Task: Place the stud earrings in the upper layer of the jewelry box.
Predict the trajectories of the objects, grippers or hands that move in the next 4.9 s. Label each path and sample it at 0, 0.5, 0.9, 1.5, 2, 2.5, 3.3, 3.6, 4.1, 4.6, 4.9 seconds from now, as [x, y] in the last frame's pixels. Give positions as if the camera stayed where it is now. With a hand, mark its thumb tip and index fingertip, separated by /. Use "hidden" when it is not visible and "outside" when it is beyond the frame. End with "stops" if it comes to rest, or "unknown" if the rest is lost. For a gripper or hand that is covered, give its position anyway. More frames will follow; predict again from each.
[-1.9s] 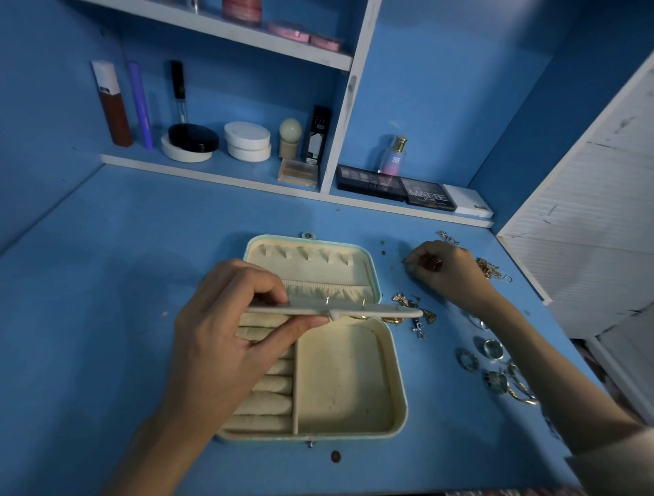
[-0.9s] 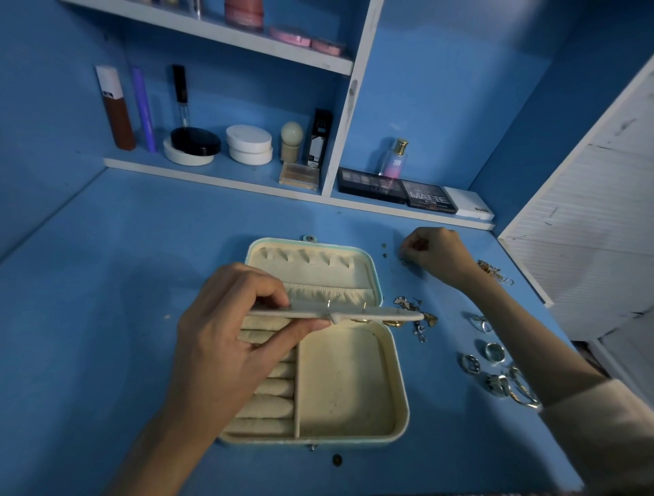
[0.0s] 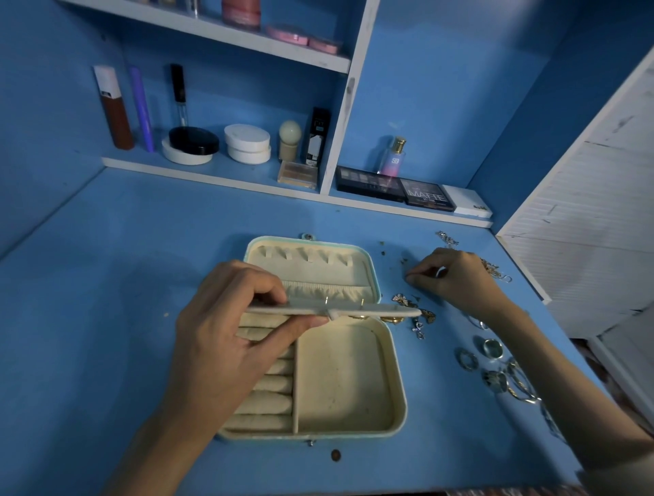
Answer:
cream perforated earring panel of the jewelry box: [331, 310] [330, 311] [329, 312] [328, 313] [329, 316] [330, 309] [321, 259] [322, 260] [324, 271] [321, 310] [322, 313]
left hand: [318, 309]/[278, 301] [322, 314]/[277, 299] [319, 313]/[273, 304] [320, 311]/[272, 303] [320, 314]/[273, 302] [322, 310]/[276, 299] [275, 224]/[264, 209] [278, 226]/[264, 208] [297, 244]/[281, 214] [378, 302]/[361, 302] [381, 307]/[366, 303]
right hand: [409, 280]/[408, 277] [352, 266]/[346, 267] [330, 297]/[323, 301] [329, 302]/[322, 304] [330, 308]/[321, 306] [332, 292]/[320, 293] [439, 288]/[430, 288] [427, 280]/[422, 271] [390, 270]/[404, 261] [402, 334]/[404, 316] [395, 306]/[397, 307]

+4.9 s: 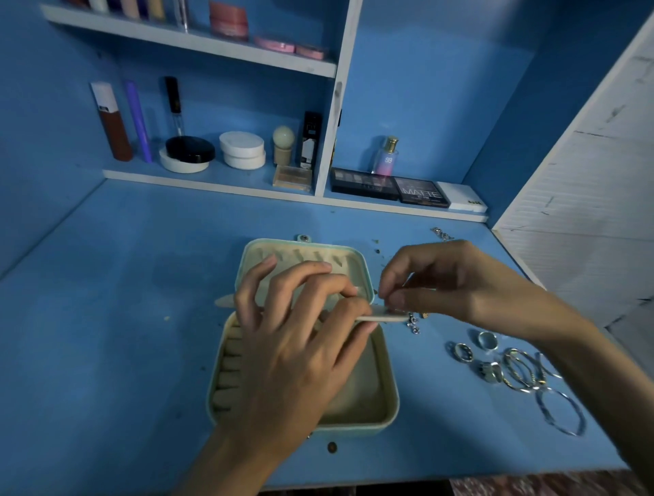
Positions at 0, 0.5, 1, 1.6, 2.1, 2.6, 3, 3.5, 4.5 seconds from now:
cream perforated earring panel of the jewelry box: [312, 310] [311, 316] [312, 314] [309, 312] [312, 307] [315, 306] [315, 280] [313, 256] [309, 258]
left hand: [369, 302]/[354, 299] [368, 306]/[351, 310] [370, 306]/[351, 306] [369, 302]/[351, 302] [340, 307]/[340, 295] [341, 304]/[330, 291] [345, 277]/[344, 247] [272, 223]/[255, 189] [262, 229]/[260, 214]
right hand: [383, 301]/[384, 301] [383, 317]/[377, 319] [392, 307]/[382, 305] [390, 313]/[382, 318] [386, 302]/[376, 307] [353, 300]/[350, 304] [414, 270]/[389, 267] [383, 252]/[376, 251] [406, 296]/[402, 300]

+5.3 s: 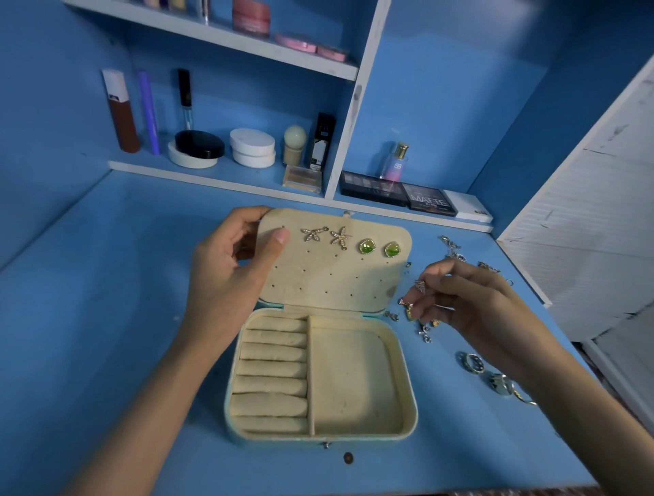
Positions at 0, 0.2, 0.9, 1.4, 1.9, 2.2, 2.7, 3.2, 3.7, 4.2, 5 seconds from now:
silver triangular stud earring: [420, 286] [381, 293] [278, 241] [284, 228] stops
left hand: [288, 230]/[285, 215] [288, 230]/[285, 216] [271, 226]/[288, 214] [274, 226]/[289, 217] [289, 234]/[292, 219] stops
right hand: [427, 284]/[422, 286] [384, 307]/[372, 296] [285, 243]/[276, 231] [288, 224]/[299, 224] [320, 254]/[309, 251] [439, 219]/[431, 223] [424, 271]/[416, 268] [416, 270]/[413, 271] [425, 281]/[421, 281] [421, 282]/[418, 281] [416, 277]/[414, 273]

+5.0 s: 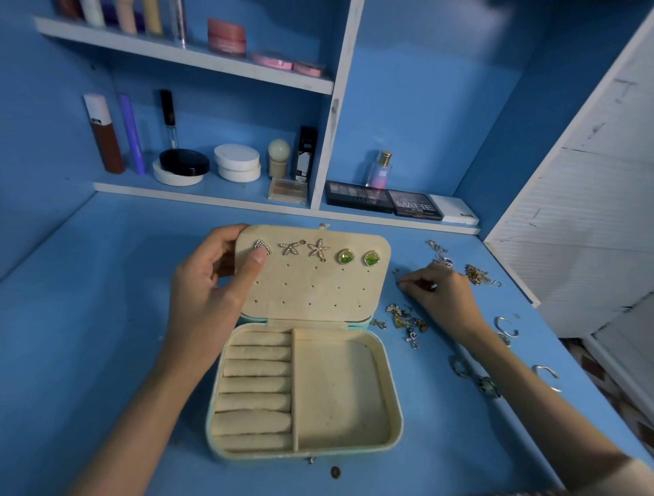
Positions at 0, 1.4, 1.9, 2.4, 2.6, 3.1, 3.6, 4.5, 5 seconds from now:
cream perforated earring panel of the jewelry box: [312, 275] [312, 275] [314, 283] [316, 332] [316, 334] [316, 336] [318, 336] [310, 306] [315, 278]
silver triangular stud earring: [261, 246] [260, 247] [259, 259] hidden hidden hidden hidden [252, 291] [259, 254]
left hand: [263, 250]/[264, 232] [266, 249]/[263, 232] [263, 260]/[260, 243] [245, 335]/[233, 325] [248, 336]/[239, 324] [248, 338]/[239, 323] [246, 338]/[238, 327] [254, 296]/[241, 287] [262, 270]/[257, 253]
right hand: [404, 283]/[401, 279] [408, 283]/[407, 283] [410, 268]/[406, 274] [288, 302]/[286, 308] [259, 312]/[257, 320] [251, 323]/[248, 328] [262, 324]/[251, 326] [360, 233]/[343, 245] [399, 255]/[373, 278]

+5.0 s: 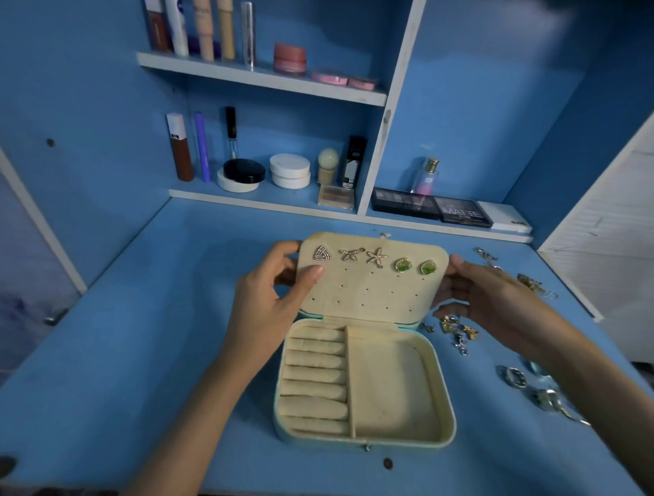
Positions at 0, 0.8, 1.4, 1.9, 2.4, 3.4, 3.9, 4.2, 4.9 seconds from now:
silver triangular stud earring: hidden hidden hidden hidden [435, 321] [325, 283] [317, 276] [319, 273] [320, 271]
left hand: [322, 269]/[319, 254] [329, 269]/[316, 263] [327, 271]/[317, 262] [326, 272]/[317, 260] [323, 273]/[319, 261] [309, 269]/[321, 252] [309, 268]/[321, 252] [310, 269]/[321, 253] [320, 273]/[321, 258]
right hand: [455, 260]/[424, 282] [448, 330]/[446, 324] [441, 321]/[441, 319] [435, 318]/[441, 315] [427, 315]/[436, 313] [339, 277]/[336, 276] [329, 268]/[326, 265] [332, 266]/[329, 263] [336, 273]/[336, 271]

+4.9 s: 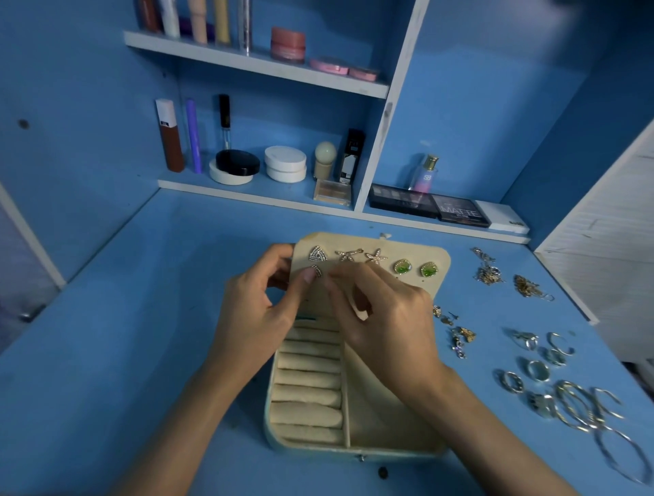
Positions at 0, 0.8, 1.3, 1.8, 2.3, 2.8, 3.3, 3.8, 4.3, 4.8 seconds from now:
cream perforated earring panel of the jewelry box: [368, 280] [367, 280] [367, 280] [366, 280] [367, 280] [367, 279] [368, 281] [375, 316] [375, 335] [376, 338]
left hand: [316, 272]/[318, 257] [316, 270]/[314, 261] [317, 270]/[315, 261] [314, 271]/[313, 261] [316, 271]/[315, 258] [316, 271]/[314, 260] [317, 274]/[316, 260] [306, 317]/[311, 304] [294, 332]/[308, 317] [293, 333]/[306, 316]
right hand: [333, 273]/[333, 270] [445, 282]/[443, 283] [444, 280]/[440, 281] [450, 287]/[445, 287] [442, 284]/[441, 283] [446, 287]/[442, 287] [446, 287]/[441, 287] [420, 260]/[419, 265] [334, 299]/[329, 301] [314, 310]/[306, 316]

